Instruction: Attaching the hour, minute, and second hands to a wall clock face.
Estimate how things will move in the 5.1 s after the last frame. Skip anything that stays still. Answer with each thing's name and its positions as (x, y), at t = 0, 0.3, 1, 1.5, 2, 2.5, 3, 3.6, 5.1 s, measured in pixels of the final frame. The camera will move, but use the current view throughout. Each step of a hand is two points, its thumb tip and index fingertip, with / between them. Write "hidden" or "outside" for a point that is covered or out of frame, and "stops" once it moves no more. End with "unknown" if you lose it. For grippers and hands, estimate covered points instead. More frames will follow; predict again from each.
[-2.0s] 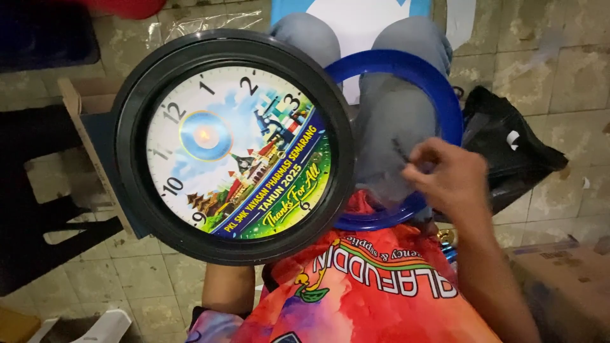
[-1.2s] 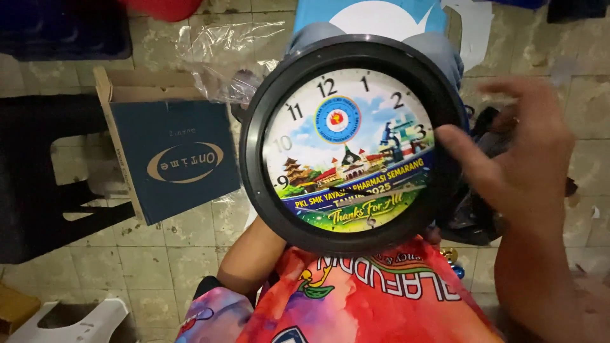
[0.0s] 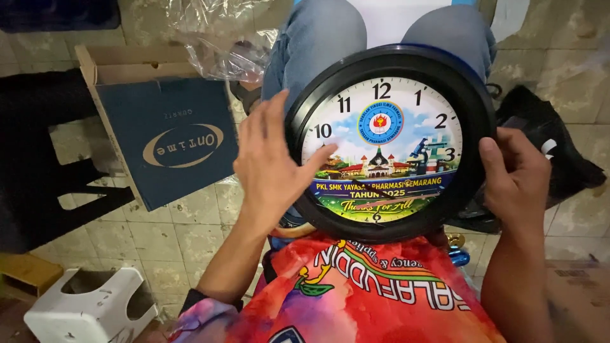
left hand: (334, 143)/(284, 99) (350, 140)/(303, 82) (363, 171)/(376, 142) (367, 151)/(376, 123) (374, 149)/(383, 107) (375, 148)/(382, 103) (375, 149)/(380, 100) (374, 153)/(380, 99) (370, 151)/(382, 104)
right hand: (487, 140)/(484, 141) (485, 141)/(483, 140) (393, 167)/(401, 158) (392, 159)/(399, 154) (387, 157)/(404, 159) (418, 214)/(431, 200) (414, 212)/(430, 207) (417, 208)/(428, 203) (424, 187)/(427, 178)

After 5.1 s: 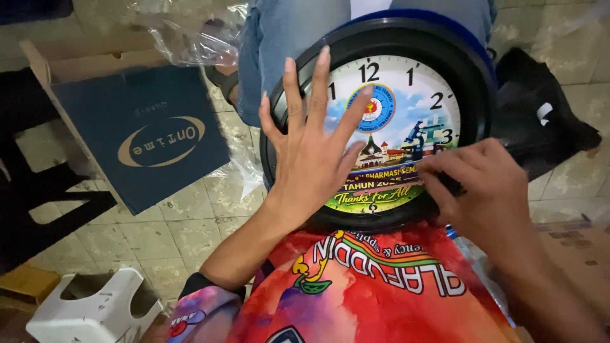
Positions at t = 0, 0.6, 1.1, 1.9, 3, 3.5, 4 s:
small metal nut: (417, 168) (375, 148) (379, 153) (376, 146) stops
left hand: (360, 140)/(370, 89) (356, 145)/(366, 102) (360, 138)/(359, 135) (366, 143)/(357, 140) (361, 140)/(354, 138) (362, 140)/(358, 137) (357, 144)/(367, 138)
right hand: (420, 174)/(423, 165) (377, 155)/(378, 150) (378, 156)/(386, 151) (384, 144)/(387, 141) (382, 147)/(387, 142) (381, 147)/(387, 141) (382, 147)/(381, 136)

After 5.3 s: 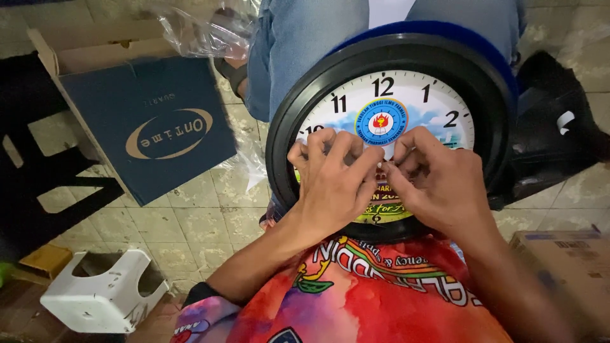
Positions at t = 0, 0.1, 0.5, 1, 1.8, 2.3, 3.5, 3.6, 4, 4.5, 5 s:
left hand: (365, 166)/(376, 158) (365, 165)/(375, 158) (362, 165)/(371, 157) (366, 163)/(374, 146) (368, 166)/(377, 148) (366, 167)/(380, 147) (366, 165)/(381, 144) (363, 167)/(378, 143) (368, 166)/(381, 142) (367, 165)/(378, 143) (367, 176)/(373, 144)
right hand: (389, 169)/(399, 159) (388, 170)/(397, 160) (388, 167)/(395, 158) (392, 168)/(398, 159) (388, 168)/(397, 158) (387, 168)/(402, 162) (388, 162)/(405, 164) (388, 163)/(404, 165) (389, 164)/(403, 164) (389, 166)/(402, 160) (389, 154)/(404, 153)

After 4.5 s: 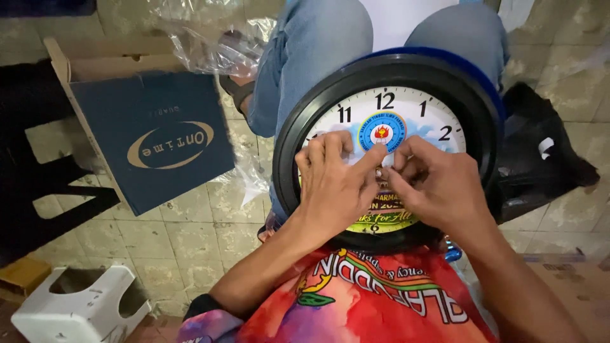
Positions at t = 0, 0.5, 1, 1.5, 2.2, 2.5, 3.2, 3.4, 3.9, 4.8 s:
left hand: (369, 172)/(380, 150) (368, 183)/(376, 151) (367, 174)/(378, 153) (367, 184)/(373, 152) (369, 185)/(368, 155) (365, 184)/(368, 156) (366, 180)/(370, 154) (365, 175)/(373, 152) (371, 166)/(374, 146) (368, 179)/(377, 151)
right hand: (389, 174)/(401, 168) (389, 164)/(403, 163) (395, 177)/(392, 166) (384, 168)/(394, 168) (382, 163)/(394, 163) (387, 166)/(388, 160) (382, 169)/(389, 163) (383, 167)/(397, 167) (391, 174)/(402, 171) (391, 174)/(424, 200)

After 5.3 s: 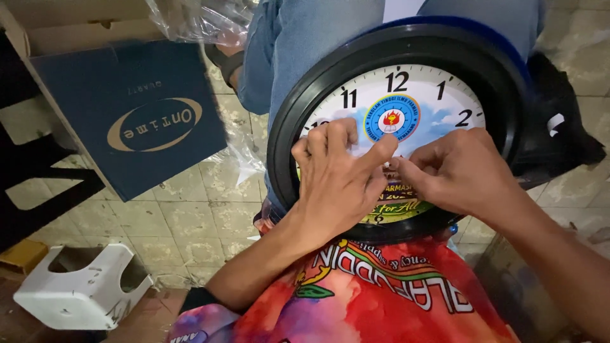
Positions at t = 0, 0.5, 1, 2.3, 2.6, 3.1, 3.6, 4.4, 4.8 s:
black-framed wall clock: (394, 135) (392, 134) (392, 135) (370, 140) (370, 135) (372, 134) (372, 135) (378, 137) (378, 140)
left hand: (372, 167)/(390, 144) (371, 165)/(388, 145) (374, 157)/(387, 138) (298, 153)/(279, 134) (300, 148)/(282, 128) (299, 151)/(281, 129) (300, 154)/(282, 132) (303, 154)/(284, 131) (305, 158)/(287, 133)
right hand: (398, 160)/(430, 192) (397, 160)/(424, 191) (432, 191)/(442, 175) (396, 174)/(402, 168) (390, 164)/(398, 161) (385, 167)/(393, 164) (387, 158)/(392, 159) (388, 161)/(391, 159) (380, 158)/(399, 162)

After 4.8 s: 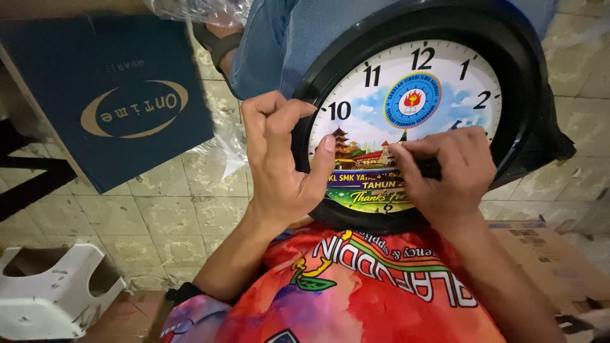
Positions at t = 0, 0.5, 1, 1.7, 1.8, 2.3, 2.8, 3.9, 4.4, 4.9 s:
black-framed wall clock: (410, 117) (409, 120) (409, 119) (411, 118) (411, 117) (410, 116) (411, 122) (400, 124) (397, 122) (399, 119)
left hand: (327, 137)/(309, 109) (325, 138)/(306, 110) (327, 138)/(306, 107) (335, 136)/(317, 109) (337, 137)/(319, 108) (341, 137)/(324, 109) (376, 177)/(392, 159) (371, 173)/(376, 165) (369, 145)/(375, 131) (377, 145)/(377, 122)
right hand: (393, 144)/(412, 148) (400, 148)/(415, 146) (396, 151)/(406, 147) (394, 155)/(412, 144) (394, 156)/(411, 148) (393, 158)/(416, 147) (421, 148)/(415, 139) (412, 144)/(412, 145) (405, 161)/(396, 141) (399, 159)/(391, 148)

